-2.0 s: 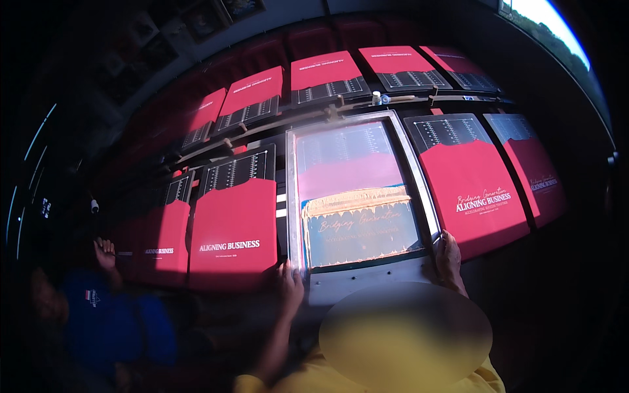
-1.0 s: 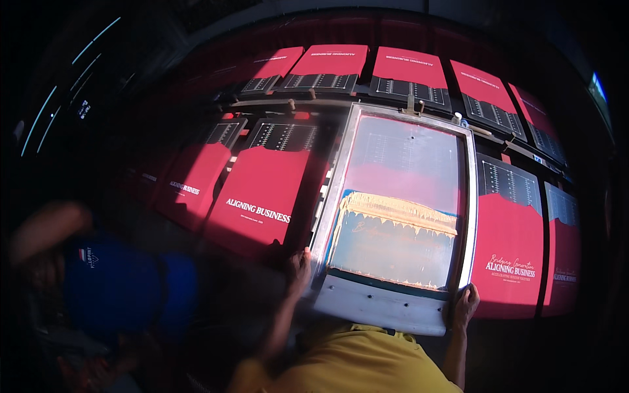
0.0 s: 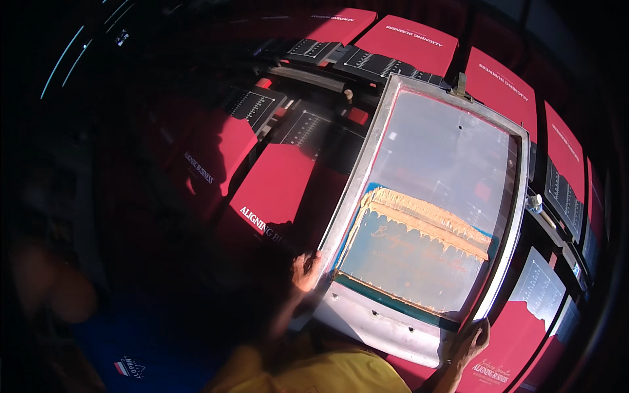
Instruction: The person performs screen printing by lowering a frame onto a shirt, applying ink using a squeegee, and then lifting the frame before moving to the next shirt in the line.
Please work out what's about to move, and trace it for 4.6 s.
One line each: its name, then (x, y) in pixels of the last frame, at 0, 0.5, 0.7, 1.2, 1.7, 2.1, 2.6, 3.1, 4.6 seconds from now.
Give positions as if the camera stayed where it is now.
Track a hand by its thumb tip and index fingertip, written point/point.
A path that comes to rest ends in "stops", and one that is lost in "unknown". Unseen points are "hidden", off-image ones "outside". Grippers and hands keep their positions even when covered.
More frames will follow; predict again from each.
aluminum screen printing frame: (429, 204) (444, 198) (445, 197) (439, 203) (432, 225) (425, 246) (380, 257) (365, 230) (364, 241)
long metal-handled squeegee: (380, 323) (386, 319) (385, 318) (381, 321) (376, 333) (388, 337) (346, 336) (330, 311) (330, 328)
left hand: (319, 257)/(305, 253) (325, 245)/(318, 252) (328, 244)/(321, 251) (327, 250)/(318, 246) (316, 266)/(306, 250) (317, 293)/(316, 296) (278, 284)/(276, 291) (262, 255)/(259, 263) (271, 330)/(274, 331)
right hand: (481, 325)/(486, 318) (480, 327)/(486, 321) (479, 328)/(484, 322) (476, 331)/(480, 324) (474, 339)/(477, 330) (474, 323)/(476, 315) (430, 328)/(430, 323) (415, 314)/(417, 308) (338, 345)/(342, 331)

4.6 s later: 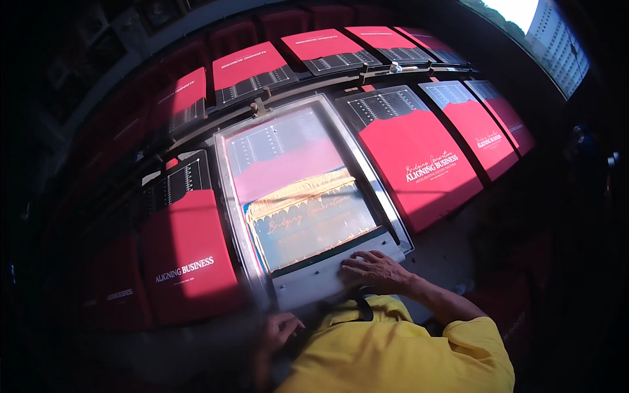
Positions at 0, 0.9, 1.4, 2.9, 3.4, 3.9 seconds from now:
long metal-handled squeegee: (337, 272) (313, 216) (306, 211) (317, 258) (323, 272) (295, 218)
left hand: (293, 317)/(299, 320) (327, 291)/(340, 293) (326, 293)/(336, 301) (280, 277)/(279, 268) (277, 294)/(279, 278) (254, 237)/(259, 225)
right hand: (362, 282)/(347, 262) (336, 218)/(326, 207) (328, 208)/(317, 199) (359, 244)/(354, 240) (372, 259)/(364, 253) (342, 204)/(338, 198)

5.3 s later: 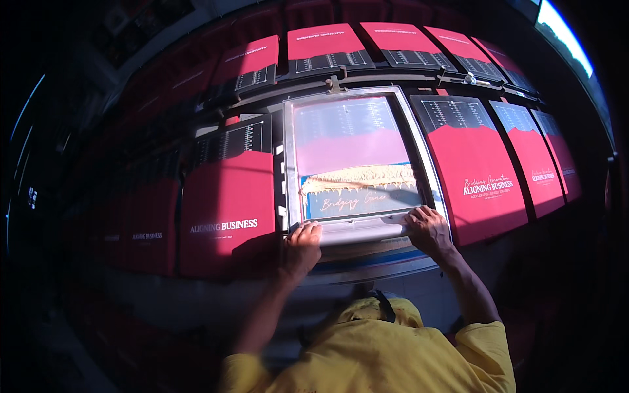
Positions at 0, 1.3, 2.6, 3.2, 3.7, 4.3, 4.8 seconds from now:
aluminum screen printing frame: (356, 177) (359, 168) (229, 190) (229, 190) (225, 193) stops
long metal-handled squeegee: (361, 231) (380, 262) (241, 271) (241, 271) (223, 270) (224, 275) (225, 209)
left hand: (311, 238)/(318, 226) (295, 248)/(294, 249) (186, 251)/(190, 253) (188, 250)/(189, 249) (195, 281)/(198, 263) (194, 278)/(197, 266) (191, 217)/(197, 209)
right hand: (411, 226)/(409, 220) (453, 216)/(451, 216) (317, 237)/(316, 233) (311, 235)/(314, 233) (267, 284)/(253, 265) (267, 283)/(261, 272) (268, 208)/(265, 204)

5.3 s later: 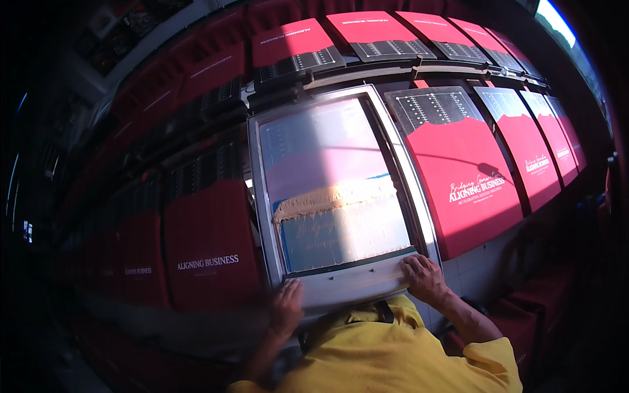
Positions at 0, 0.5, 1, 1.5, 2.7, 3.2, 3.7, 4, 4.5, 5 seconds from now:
aluminum screen printing frame: (332, 190) (332, 190) (332, 190) (336, 187) (229, 220) (202, 221) (206, 222) (205, 222) (195, 228) (197, 225)
long metal-handled squeegee: (352, 283) (334, 207) (354, 281) (354, 284) (257, 306) (228, 297) (232, 299) (231, 299) (216, 303) (227, 299)
left hand: (293, 297)/(300, 282) (279, 224)/(287, 212) (297, 301)/(303, 284) (283, 292)/(270, 277) (189, 287)/(194, 295) (175, 280)/(180, 287) (179, 281)/(182, 283) (181, 282)/(183, 283) (192, 317)/(199, 314) (176, 287)/(179, 285)
right hand: (409, 271)/(405, 263) (392, 198)/(390, 195) (403, 279)/(403, 264) (419, 245)/(426, 231) (341, 263)/(341, 274) (298, 261)/(301, 268) (298, 263)/(300, 268) (296, 263)/(298, 267) (236, 310)/(236, 288) (290, 264)/(294, 256)

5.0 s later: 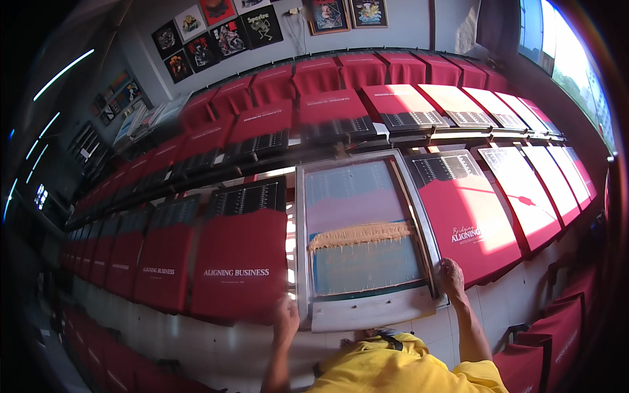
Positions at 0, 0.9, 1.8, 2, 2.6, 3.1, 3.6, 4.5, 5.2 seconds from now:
long metal-handled squeegee: (374, 310) (368, 316) (369, 279) (366, 258) (364, 256) (363, 237) (374, 297) (368, 293) (357, 247)
left hand: (294, 304)/(294, 302) (289, 304)/(288, 307) (361, 325)/(371, 332) (361, 327)/(369, 332) (360, 330)/(365, 338) (358, 329)/(364, 337) (361, 327)/(365, 336) (320, 305)/(325, 292) (313, 255)/(320, 247)
right hand: (441, 265)/(442, 259) (435, 265)/(435, 263) (387, 285)/(383, 275) (383, 265)/(379, 254) (381, 259)/(376, 251) (378, 237)/(375, 232) (394, 300)/(389, 289) (412, 297)/(411, 287) (400, 242)/(398, 238)

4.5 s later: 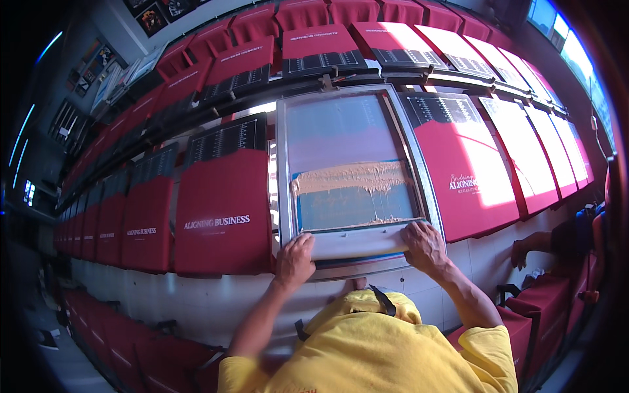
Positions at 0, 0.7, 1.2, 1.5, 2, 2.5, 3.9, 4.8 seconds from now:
aluminum screen printing frame: (349, 175) (349, 175) (349, 175) (349, 175) (349, 175) (349, 175) (280, 183) (228, 190)
long metal-handled squeegee: (359, 242) (347, 188) (361, 262) (352, 211) (355, 229) (364, 259) (291, 279) (236, 271)
left hand: (306, 254)/(312, 239) (298, 197)/(306, 188) (307, 271)/(314, 259) (302, 220)/(309, 212) (300, 240)/(309, 226) (312, 284)/(314, 260) (213, 255)/(214, 253) (177, 249)/(181, 256)
right hand: (407, 248)/(406, 237) (394, 185)/(392, 180) (408, 261)/(406, 251) (400, 209)/(398, 204) (407, 227)/(404, 220) (391, 274)/(399, 255) (383, 237)/(380, 233) (312, 233)/(312, 231)

